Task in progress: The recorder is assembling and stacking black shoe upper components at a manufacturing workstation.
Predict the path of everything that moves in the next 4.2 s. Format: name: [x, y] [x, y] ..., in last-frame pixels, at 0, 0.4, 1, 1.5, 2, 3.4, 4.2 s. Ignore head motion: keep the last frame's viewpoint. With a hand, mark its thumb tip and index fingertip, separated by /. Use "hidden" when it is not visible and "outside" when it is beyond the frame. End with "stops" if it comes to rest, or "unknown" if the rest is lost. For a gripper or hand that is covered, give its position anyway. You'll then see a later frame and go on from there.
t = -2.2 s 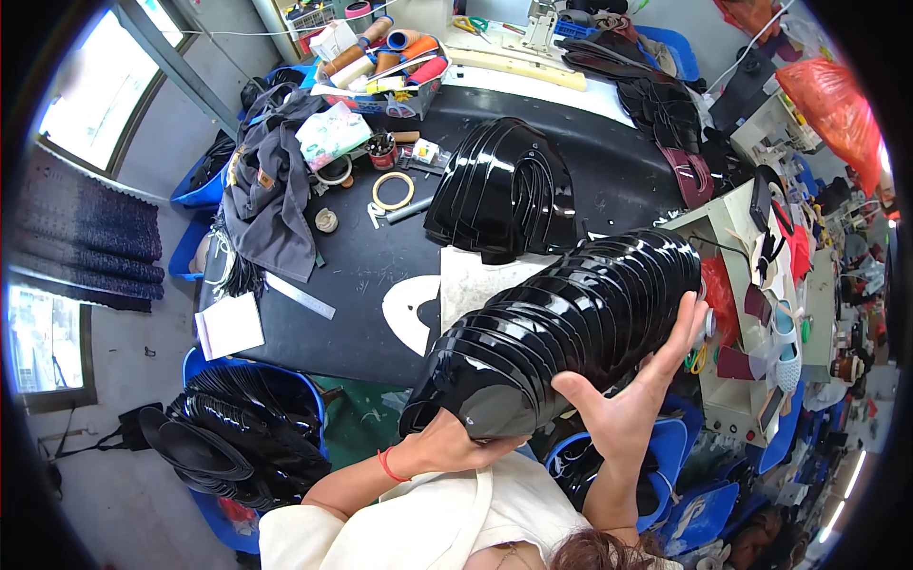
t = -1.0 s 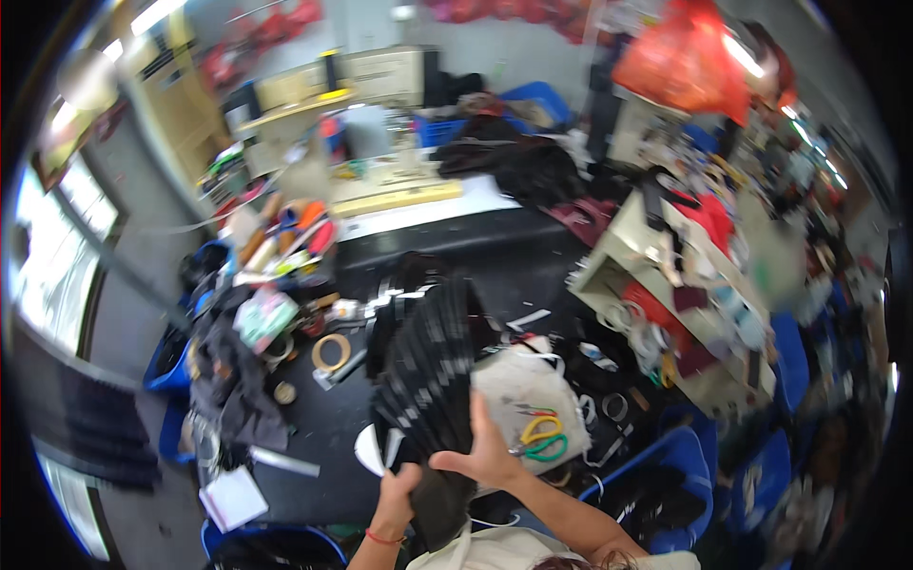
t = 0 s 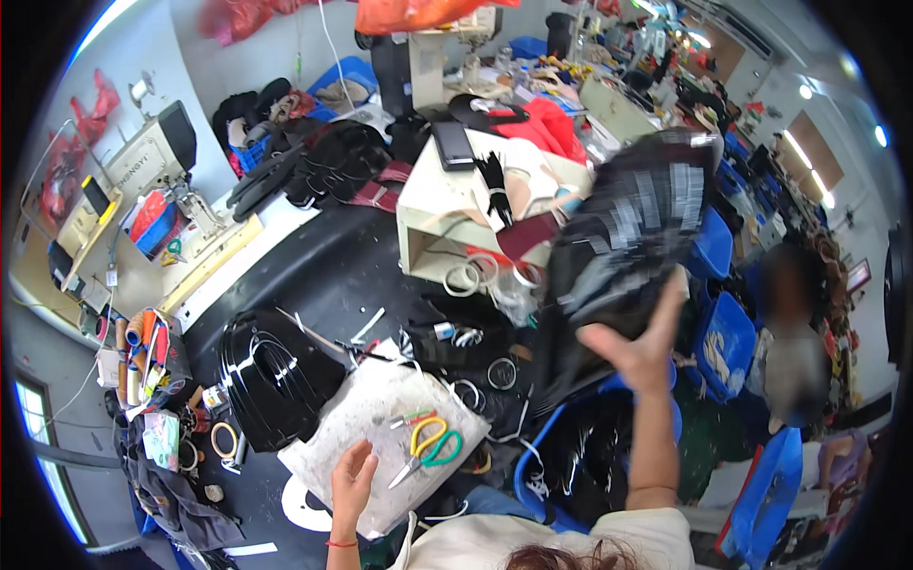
large stack of glossy black shoe uppers: [628, 256] [646, 122] [615, 176] [611, 179] [620, 172] stops
single black U-shaped shoe upper: [488, 113] [488, 113] [488, 113] [488, 113] [488, 113] [473, 99] [452, 120]
left hand: [377, 462]/[369, 443] [386, 454]/[371, 444] [392, 427]/[368, 404] [413, 426]/[376, 394] [411, 432]/[374, 397] [413, 426]/[382, 398] [406, 420]/[383, 403]
right hand: [587, 330]/[665, 257] [649, 188]/[655, 131] [621, 212]/[629, 167] [574, 152]/[588, 126] [513, 130]/[516, 127] [486, 111]/[487, 111] [477, 137]/[475, 134]

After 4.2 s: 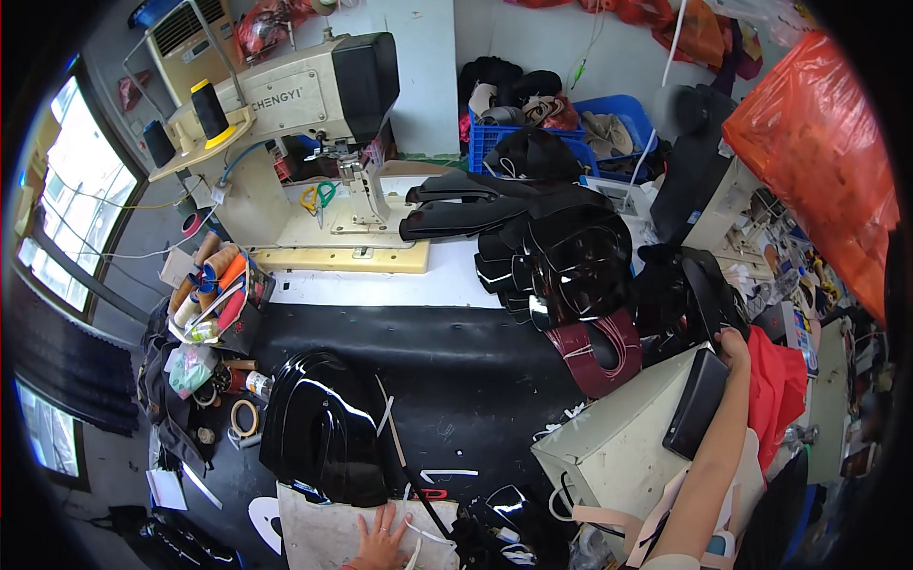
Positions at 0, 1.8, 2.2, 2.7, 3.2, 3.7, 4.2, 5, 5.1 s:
single black U-shaped shoe upper: [709, 292] [681, 351] [472, 552] [449, 563] [404, 557] stops
small bunch of matte black U-shaped uppers: [530, 514] [530, 514] [530, 514] [530, 514] [530, 514] [553, 548] outside outside outside
left hand: [409, 546]/[405, 517] [422, 547]/[422, 507] [408, 544]/[405, 510] [343, 551]/[332, 519] [345, 553]/[327, 512] [340, 551]/[327, 512] outside outside outside
right hand: [716, 335]/[717, 328] [787, 356]/[790, 337] [577, 556]/[582, 544] outside/[503, 565] outside/[525, 569] [536, 565]/outside outside outside outside

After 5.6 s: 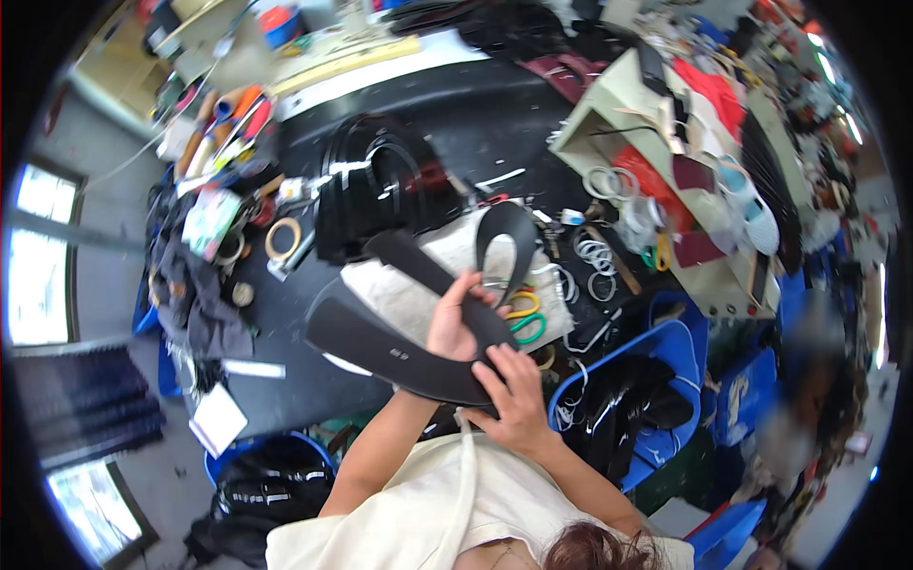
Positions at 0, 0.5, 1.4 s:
small bunch of matte black U-shaped uppers: [421, 339] [581, 224] [602, 224]
left hand: [459, 272]/[481, 278] [474, 303]/[474, 294] [392, 344]/[380, 313]
right hand: [482, 400]/[480, 367] [609, 288]/[616, 290] [562, 356]/[563, 355]

